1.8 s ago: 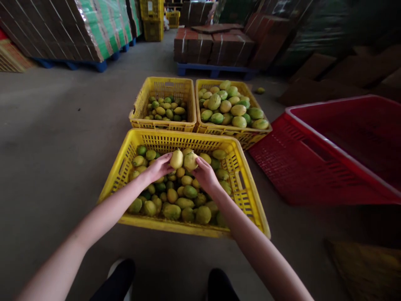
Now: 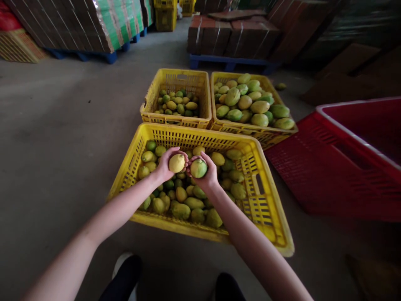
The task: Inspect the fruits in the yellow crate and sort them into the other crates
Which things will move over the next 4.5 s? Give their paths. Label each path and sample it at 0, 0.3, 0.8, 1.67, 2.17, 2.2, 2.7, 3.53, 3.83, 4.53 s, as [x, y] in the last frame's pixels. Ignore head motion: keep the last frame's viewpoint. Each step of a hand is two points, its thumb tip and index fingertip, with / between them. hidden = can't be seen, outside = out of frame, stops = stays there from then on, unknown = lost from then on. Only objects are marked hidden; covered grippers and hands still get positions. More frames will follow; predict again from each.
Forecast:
yellow lemon: [177, 163] [175, 164] [177, 154] [175, 164] [174, 166] [174, 166] [174, 157] [175, 159] [174, 158] [176, 151]
green and yellow lemon: [199, 168] [197, 171] [196, 162] [197, 168] [197, 171] [197, 171] [197, 163] [198, 162] [198, 161] [213, 159]
left hand: [179, 147]/[184, 153] [179, 147]/[182, 156] [172, 145]/[180, 142] [178, 147]/[179, 155] [179, 148]/[180, 157] [179, 148]/[180, 157] [174, 146]/[178, 145] [173, 150]/[176, 150] [176, 147]/[177, 150] [178, 138]/[180, 130]
right hand: [199, 150]/[193, 160] [196, 156]/[192, 162] [199, 153]/[197, 151] [194, 153]/[192, 158] [194, 157]/[191, 162] [194, 158]/[191, 162] [201, 150]/[195, 152] [202, 148]/[196, 154] [206, 146]/[198, 153] [218, 146]/[211, 147]

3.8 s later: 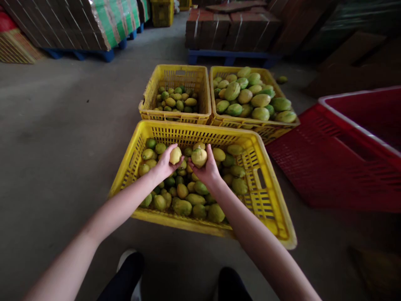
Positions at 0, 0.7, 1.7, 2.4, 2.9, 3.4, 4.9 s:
yellow lemon: [175, 155] [176, 148] [184, 151] [176, 157] [198, 173] [228, 110] [224, 110]
green and yellow lemon: [199, 157] [214, 155] [209, 157] [169, 96] hidden hidden hidden
left hand: [176, 144]/[177, 146] [177, 134]/[180, 126] [176, 140]/[182, 134] [171, 151]/[173, 145] [204, 166]/[204, 164] [234, 113]/[232, 104] [165, 148]/[160, 151]
right hand: [206, 141]/[199, 149] [218, 140]/[211, 142] [220, 146]/[213, 144] [192, 132]/[188, 129] [209, 177]/[209, 175] [195, 181]/[195, 174] [183, 173]/[178, 160]

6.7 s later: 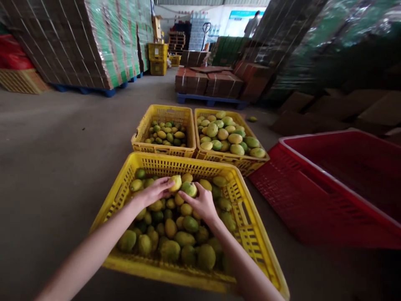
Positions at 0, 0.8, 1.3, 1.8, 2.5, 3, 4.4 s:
small yellow lemon: [175, 182] [174, 184] [175, 180] [167, 185] [165, 191] [165, 196] [173, 182]
large light green lemon: [189, 190] [189, 188] [192, 186] [182, 191] [187, 197] [182, 203] [187, 185]
left hand: [177, 181]/[177, 182] [179, 194]/[178, 178] [175, 186]/[174, 174] [167, 175]/[172, 180] [170, 174]/[171, 185] [169, 179]/[170, 191] [180, 190]/[172, 177]
right hand: [179, 191]/[189, 192] [177, 192]/[188, 178] [182, 189]/[196, 180] [187, 183]/[181, 184] [191, 178]/[181, 191] [182, 183]/[177, 195] [184, 189]/[189, 177]

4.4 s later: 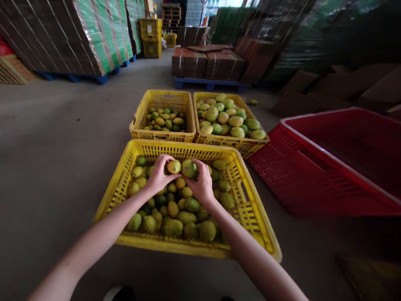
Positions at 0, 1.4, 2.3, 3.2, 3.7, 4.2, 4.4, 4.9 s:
small yellow lemon: [174, 166] [170, 165] [167, 171] [168, 169] [164, 168] [169, 167] [171, 164] [172, 170]
left hand: [182, 173]/[173, 162] [173, 160]/[174, 160] [167, 162]/[171, 162] [165, 165]/[176, 166] [162, 165]/[170, 160] [165, 164]/[173, 162] [171, 162]/[171, 159] [177, 177]/[173, 166]
right hand: [185, 173]/[190, 161] [189, 166]/[187, 165] [178, 177]/[185, 169] [191, 162]/[184, 171] [188, 167]/[184, 164] [189, 162]/[185, 166] [181, 171]/[190, 166] [185, 177]/[189, 165]

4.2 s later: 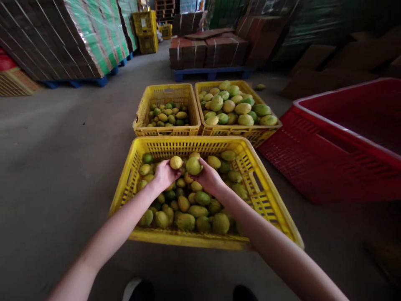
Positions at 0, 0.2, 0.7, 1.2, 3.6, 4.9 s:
large light green lemon: [194, 166] [193, 166] [197, 166] [199, 159] [236, 91] [233, 93]
left hand: [171, 160]/[180, 157] [178, 157]/[177, 155] [185, 172]/[180, 161] [172, 158]/[174, 152] [136, 166]/[140, 163] [135, 165]/[136, 162]
right hand: [196, 156]/[192, 160] [188, 165]/[197, 160] [193, 171]/[196, 159] [202, 160]/[204, 156] [229, 105]/[233, 94] [198, 161]/[199, 163]

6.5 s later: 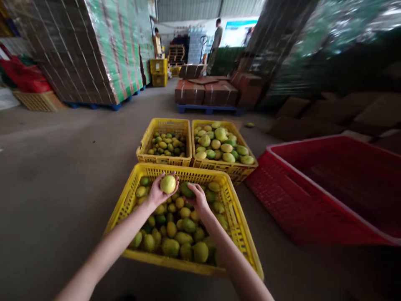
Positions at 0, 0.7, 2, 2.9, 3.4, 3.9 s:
pale yellow-green lemon: [168, 184] [165, 193] [174, 193] [169, 189] [165, 192] [171, 196]
left hand: [166, 173]/[174, 171] [162, 181]/[163, 182] [170, 184]/[175, 184] [169, 180]/[172, 181] [163, 183]/[167, 179] [169, 187]/[172, 185]

